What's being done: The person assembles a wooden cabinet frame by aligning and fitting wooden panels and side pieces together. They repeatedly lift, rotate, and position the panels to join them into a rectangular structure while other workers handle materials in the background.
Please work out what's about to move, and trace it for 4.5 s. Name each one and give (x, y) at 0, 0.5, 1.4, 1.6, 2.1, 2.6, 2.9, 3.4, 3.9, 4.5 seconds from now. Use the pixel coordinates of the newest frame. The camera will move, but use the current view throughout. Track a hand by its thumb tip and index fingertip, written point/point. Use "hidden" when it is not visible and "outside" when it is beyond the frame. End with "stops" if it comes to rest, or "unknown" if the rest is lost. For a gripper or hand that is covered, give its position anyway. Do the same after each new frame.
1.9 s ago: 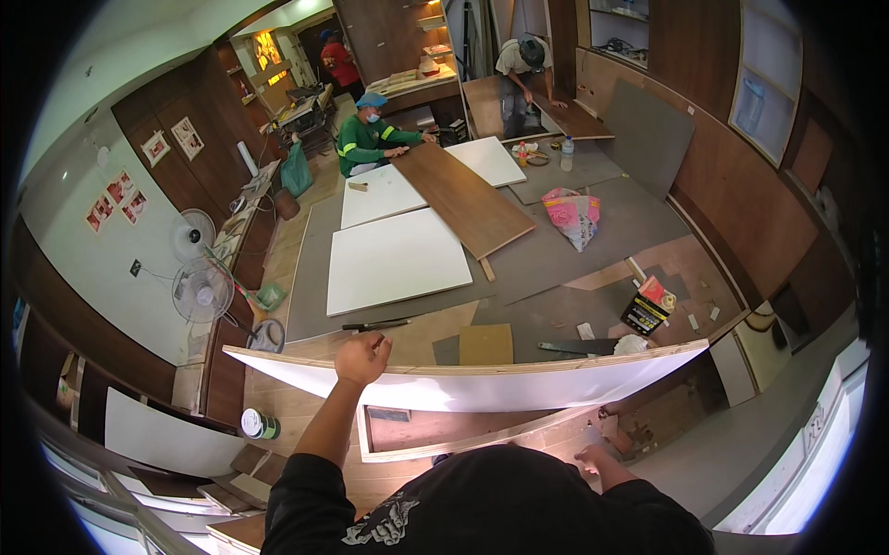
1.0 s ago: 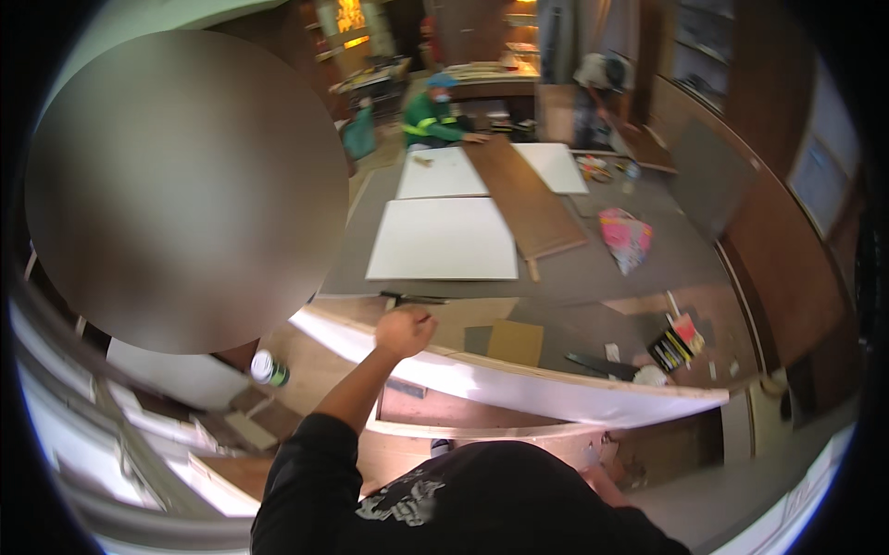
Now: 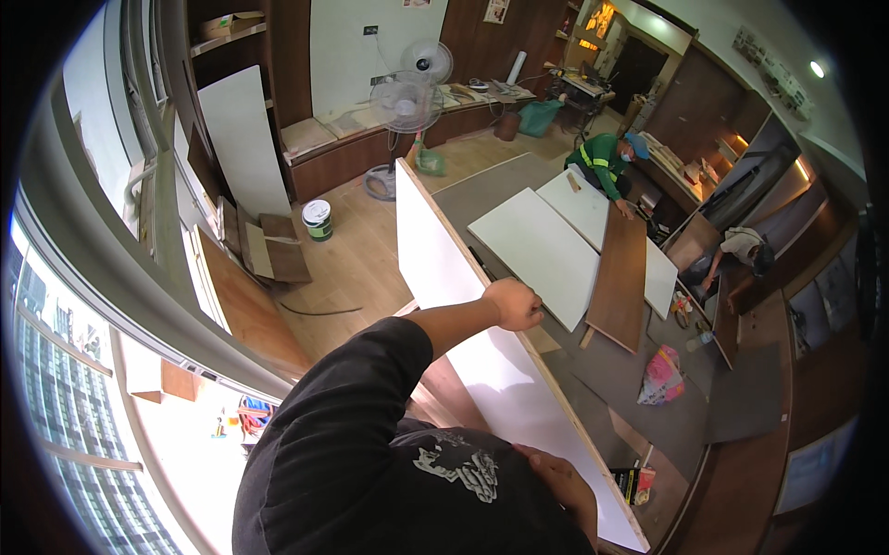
large white laminated plywood panel: (497, 364) (515, 378) (512, 365) (514, 369) (515, 371) (532, 396) (541, 403) (550, 420) (549, 420) (550, 412)
left hand: (538, 316)/(525, 313) (535, 309)/(521, 304) (537, 311)/(525, 306) (541, 310)/(528, 305) (546, 315)/(534, 309) (538, 311)/(528, 306) (531, 309)/(520, 303) (522, 308)/(513, 303) (524, 307)/(515, 302) (529, 305)/(521, 300)
right hand: (530, 458)/(516, 452) (737, 545)/(713, 542) (764, 498)/(730, 531) (769, 496)/(755, 505) (762, 528)/(767, 511) (636, 447)/(646, 433) (650, 479)/(659, 470) (655, 500)/(666, 489) (649, 499)/(655, 493) (650, 487)/(650, 489)

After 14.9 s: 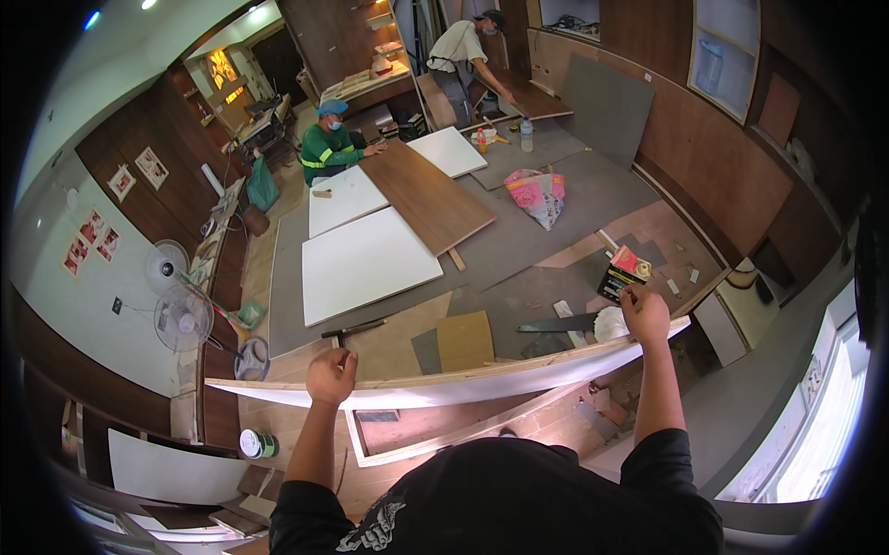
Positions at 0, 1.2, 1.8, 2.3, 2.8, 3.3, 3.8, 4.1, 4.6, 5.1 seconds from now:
large white laminated plywood panel: (461, 390) (464, 388) (432, 391) (459, 386) (441, 391) (443, 390) (448, 389) (451, 388) (437, 390) (444, 388)
left hand: (354, 355)/(349, 361) (354, 354)/(349, 359) (357, 343)/(353, 356) (389, 388)/(362, 380) (389, 390)/(361, 381) (388, 389)/(361, 381) (388, 388)/(360, 381) (388, 388)/(359, 382) (395, 387)/(365, 380) (411, 387)/(382, 369)
right hand: (623, 295)/(627, 295) (625, 294)/(629, 295) (715, 296)/(717, 294) (690, 318)/(685, 311) (685, 322)/(681, 315) (687, 323)/(680, 315) (686, 326)/(680, 316) (682, 326)/(677, 318) (699, 312)/(685, 307) (699, 306)/(684, 300)

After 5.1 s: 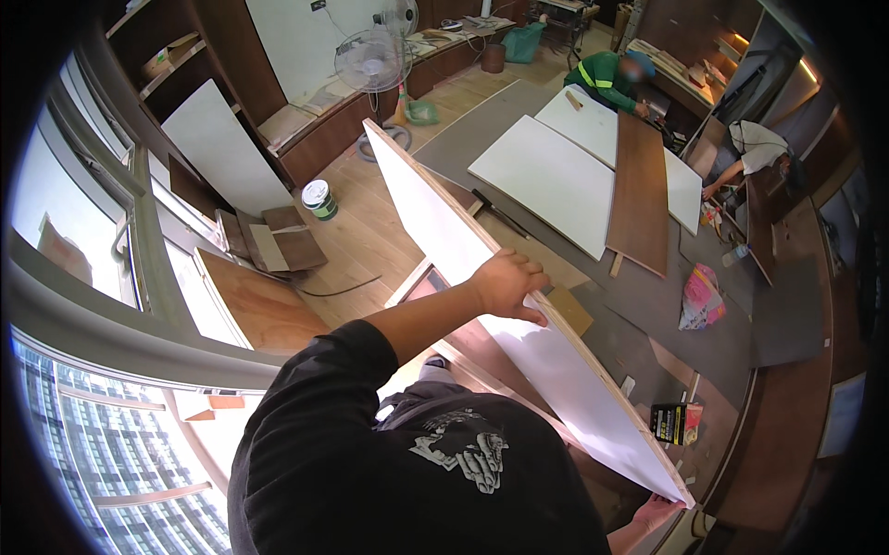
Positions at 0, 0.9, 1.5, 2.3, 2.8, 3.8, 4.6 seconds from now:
large white laminated plywood panel: (535, 344) (525, 320) (519, 329) (523, 328) (521, 330) (506, 268) (499, 273)
left hand: (541, 326)/(536, 287) (553, 320)/(543, 283) (549, 323)/(539, 285) (548, 324)/(537, 286) (547, 324)/(536, 288) (571, 314)/(568, 276) (569, 314)/(564, 277)
right hand: (688, 505)/(685, 489) (693, 479)/(693, 459) (691, 489)/(693, 467) (690, 497)/(694, 473) (693, 491)/(695, 466) (714, 407)/(705, 392) (719, 422)/(709, 407)

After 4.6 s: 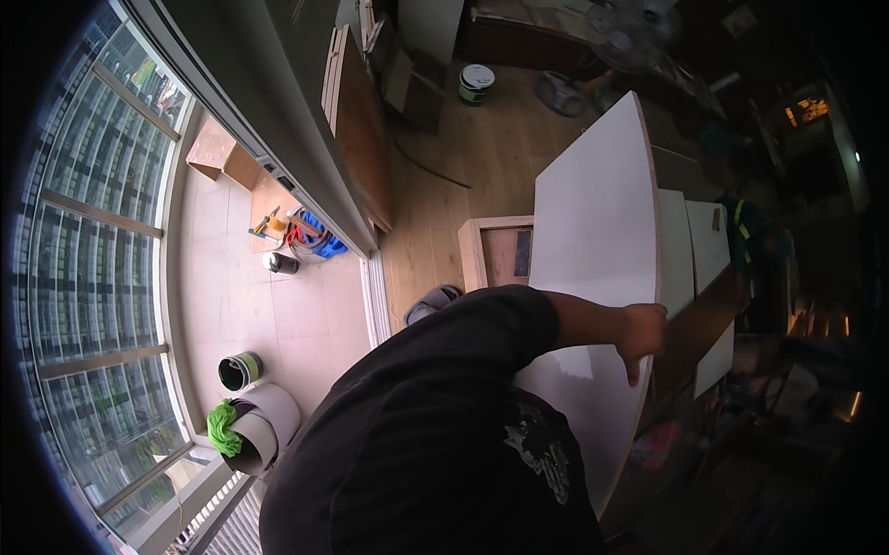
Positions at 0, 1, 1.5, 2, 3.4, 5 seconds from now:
large white laminated plywood panel: (590, 294) (572, 391) (575, 397) (573, 391) (567, 432) (576, 460)
left hand: (627, 384)/(644, 354) (597, 365)/(615, 332) (596, 361)/(615, 333) (598, 362)/(617, 336) (591, 342)/(618, 321) (595, 341)/(618, 315)
right hand: (606, 542)/(605, 525) outside outside outside outside/(528, 549) outside

